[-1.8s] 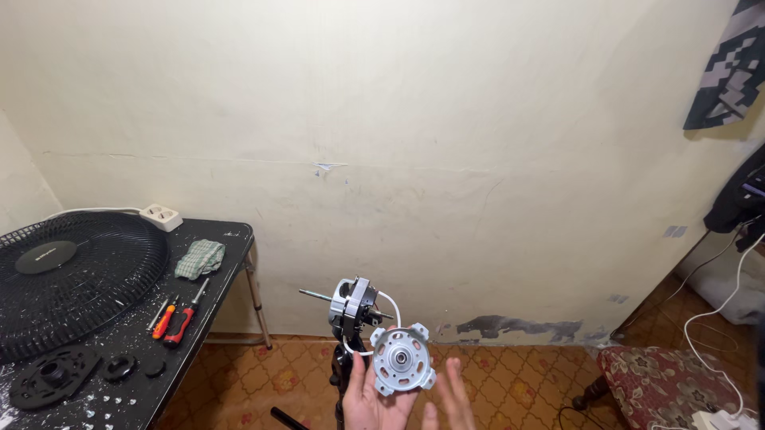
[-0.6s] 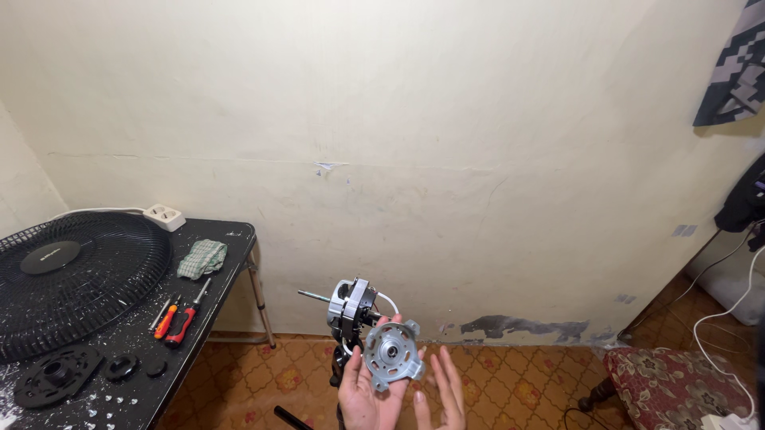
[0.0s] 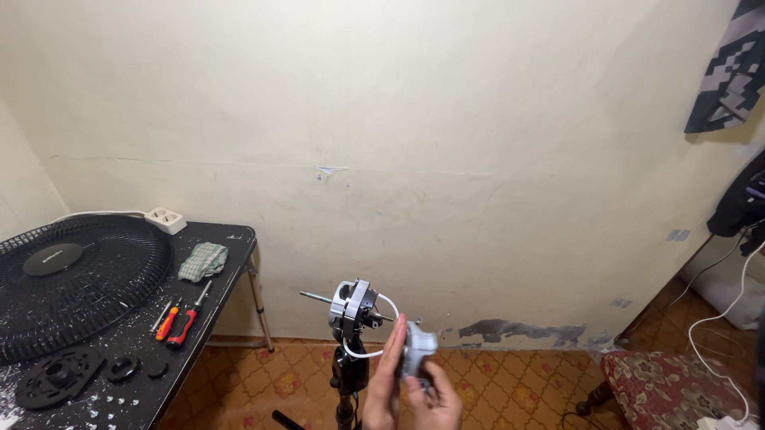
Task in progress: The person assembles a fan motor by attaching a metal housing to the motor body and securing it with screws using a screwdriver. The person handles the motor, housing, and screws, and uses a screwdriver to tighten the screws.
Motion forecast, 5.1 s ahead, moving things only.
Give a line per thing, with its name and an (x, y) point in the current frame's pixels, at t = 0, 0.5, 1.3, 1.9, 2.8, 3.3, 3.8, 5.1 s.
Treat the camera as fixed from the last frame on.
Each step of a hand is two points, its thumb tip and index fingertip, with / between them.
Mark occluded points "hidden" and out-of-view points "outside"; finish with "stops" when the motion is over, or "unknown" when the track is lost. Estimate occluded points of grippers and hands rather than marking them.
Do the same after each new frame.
round silver motor housing cover: (416, 350) (429, 343) (425, 352) (441, 358) (426, 347) (413, 347) (414, 347) (394, 332)
left hand: (393, 370)/(404, 327) (424, 375)/(401, 328) (405, 372)/(392, 328) (424, 386)/(431, 376) (372, 319)/(340, 264) (365, 308)/(356, 276) (354, 313)/(362, 288) (361, 308)/(359, 285)
right hand: (409, 375)/(418, 355) (460, 359)/(441, 333) (455, 364)/(440, 347) (456, 376)/(444, 331) (453, 355)/(426, 330) (437, 355)/(411, 331) (432, 365)/(416, 327) (380, 357)/(407, 309)

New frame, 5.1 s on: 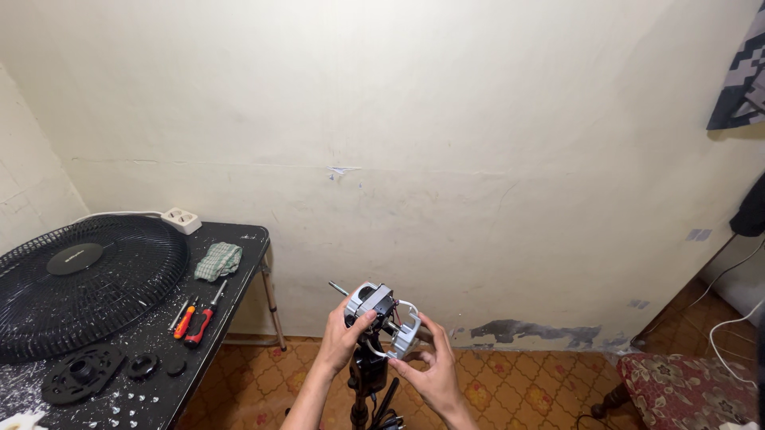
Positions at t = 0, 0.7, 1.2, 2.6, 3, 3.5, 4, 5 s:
round silver motor housing cover: (405, 336) (419, 329) (419, 321) (410, 320) (402, 316) (395, 315) (393, 312) (397, 309)
left hand: (373, 313)/(370, 289) (384, 314)/(370, 287) (394, 315)/(368, 286) (389, 313)/(367, 286) (388, 315)/(369, 288) (368, 309)/(368, 287) (370, 312)/(365, 287) (385, 335)/(365, 286)
right hand: (392, 361)/(418, 313) (428, 353)/(423, 303) (426, 347)/(424, 296) (405, 347)/(417, 294) (395, 344)/(409, 291) (385, 351)/(396, 295) (386, 338)/(400, 288) (391, 331)/(406, 287)

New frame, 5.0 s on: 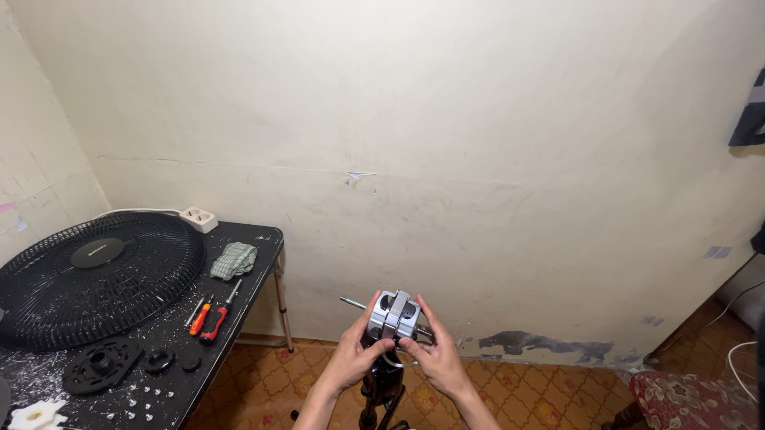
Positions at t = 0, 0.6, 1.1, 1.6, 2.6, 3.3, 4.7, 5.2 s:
round silver motor housing cover: (409, 317) (411, 321) (411, 318) (411, 318) (404, 319) (387, 327) (361, 306) (362, 306)
fan motor on black stand: (390, 315) (392, 318) (393, 316) (393, 316) (388, 316) (384, 309) (377, 305) (378, 306)
left hand: (397, 343)/(378, 292) (398, 364)/(380, 289) (398, 354)/(380, 286) (400, 351)/(379, 286) (401, 356)/(373, 292) (383, 341)/(365, 295) (357, 324)/(348, 304) (356, 318)/(350, 286)
right hand: (402, 339)/(419, 296) (388, 347)/(408, 291) (389, 342)/(405, 288) (385, 347)/(406, 288) (376, 345)/(403, 287) (416, 326)/(425, 291) (388, 336)/(390, 289) (387, 330)/(385, 286)

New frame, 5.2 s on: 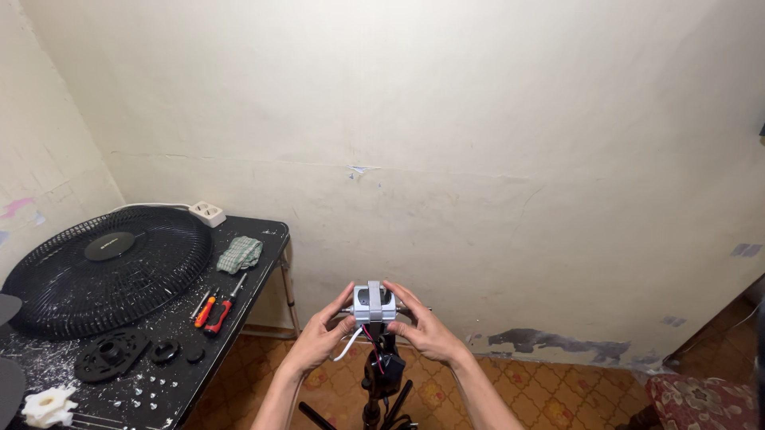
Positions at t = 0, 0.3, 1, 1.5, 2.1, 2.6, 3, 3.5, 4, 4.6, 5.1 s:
round silver motor housing cover: (362, 303) (363, 302) (370, 304) (371, 314) (380, 324) (394, 326) (387, 321) stops
left hand: (355, 316)/(351, 283) (359, 316)/(355, 282) (372, 320)/(360, 284) (355, 307)/(359, 291) (367, 302)/(371, 298) (379, 313)/(371, 298) (391, 328)/(377, 284) (388, 312)/(376, 279) (382, 310)/(372, 279) (384, 314)/(365, 286) (384, 316)/(366, 290)
right hand: (386, 328)/(386, 283) (387, 326)/(391, 281) (387, 327)/(398, 276) (389, 310)/(396, 285) (402, 317)/(402, 288) (410, 306)/(406, 299) (412, 306)/(401, 297) (400, 340)/(399, 315) (401, 325)/(399, 320) (403, 324)/(403, 309) (401, 327)/(402, 313)

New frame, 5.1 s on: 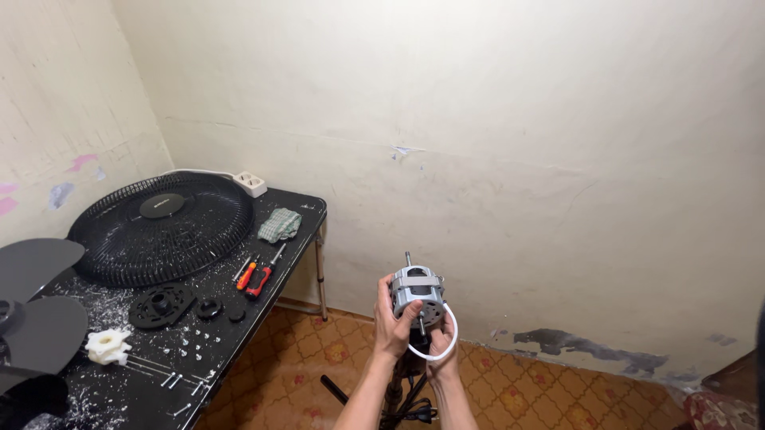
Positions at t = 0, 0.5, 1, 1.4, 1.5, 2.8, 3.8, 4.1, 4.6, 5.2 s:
round silver motor housing cover: (420, 302) (415, 303) (433, 297) (442, 306) (441, 309) (425, 287) (418, 281) (426, 281) stops
fan motor on black stand: (415, 284) (413, 286) (429, 280) (428, 294) (427, 296) (407, 283) (403, 278) (410, 278) stops
left hand: (421, 301)/(402, 275) (416, 303)/(401, 275) (406, 315)/(402, 298) (414, 331)/(405, 318) (415, 335)/(404, 324) (429, 307)/(396, 277) (404, 287)/(390, 277) (400, 308)/(383, 261) (398, 312)/(407, 254) (402, 313)/(402, 252)
right hand: (430, 316)/(431, 303) (436, 321)/(455, 266) (432, 312)/(426, 266) (444, 325)/(419, 275) (447, 327)/(419, 277) (389, 355)/(412, 326) (413, 314)/(429, 260) (421, 313)/(434, 261) (424, 308)/(432, 265) (435, 303)/(437, 266)

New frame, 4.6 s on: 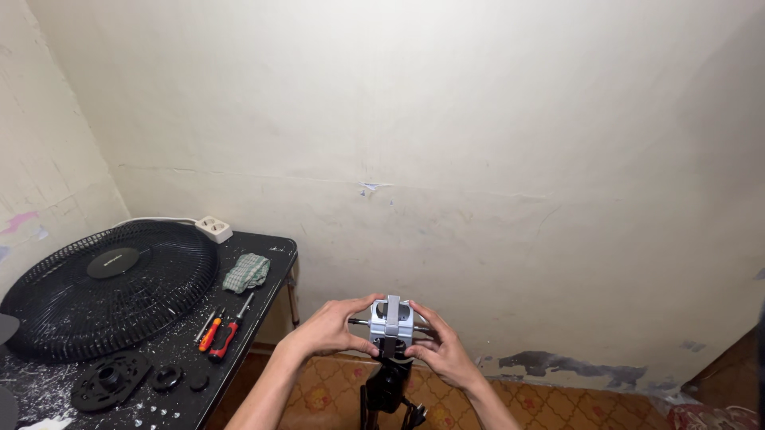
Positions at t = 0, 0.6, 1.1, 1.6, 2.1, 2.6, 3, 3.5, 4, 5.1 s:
round silver motor housing cover: (405, 321) (409, 321) (398, 333) (382, 332) (379, 331) (393, 326) (402, 330) (405, 322) (409, 320) (407, 348)
fan motor on black stand: (388, 320) (394, 320) (386, 320) (384, 313) (384, 311) (396, 304) (402, 310) (404, 304) (407, 302) (405, 327)
left hand: (377, 359)/(383, 293) (382, 359)/(378, 292) (402, 365)/(369, 308) (368, 336)/(361, 305) (390, 384)/(377, 344) (404, 392)/(395, 352) (396, 398)/(391, 351) (349, 392)/(346, 363) (236, 399)/(239, 386) outside/(183, 425)
right hand: (405, 350)/(410, 302) (416, 342)/(416, 301) (416, 335)/(413, 314) (388, 353)/(396, 294) (382, 350)/(395, 309) (399, 345)/(407, 293) (407, 348)/(412, 300) (411, 332)/(416, 291) (416, 328)/(419, 293) (411, 360)/(418, 301)

